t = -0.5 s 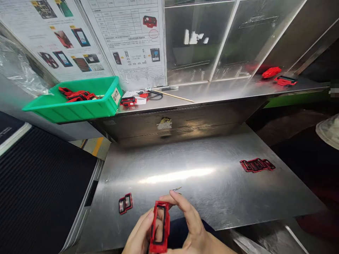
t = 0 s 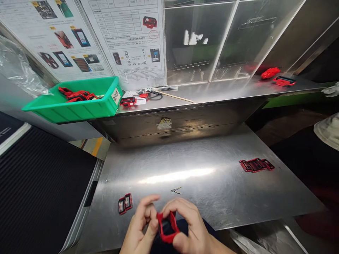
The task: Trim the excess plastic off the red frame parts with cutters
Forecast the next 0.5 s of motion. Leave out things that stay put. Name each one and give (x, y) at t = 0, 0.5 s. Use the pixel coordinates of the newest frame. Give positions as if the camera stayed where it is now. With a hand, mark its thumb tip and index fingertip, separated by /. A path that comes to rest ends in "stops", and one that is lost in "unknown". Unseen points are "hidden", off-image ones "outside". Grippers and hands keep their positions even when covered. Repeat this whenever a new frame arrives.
left hand: (158, 216)/(158, 197) (164, 211)/(167, 226)
right hand: (175, 252)/(165, 225) (171, 192)/(168, 229)

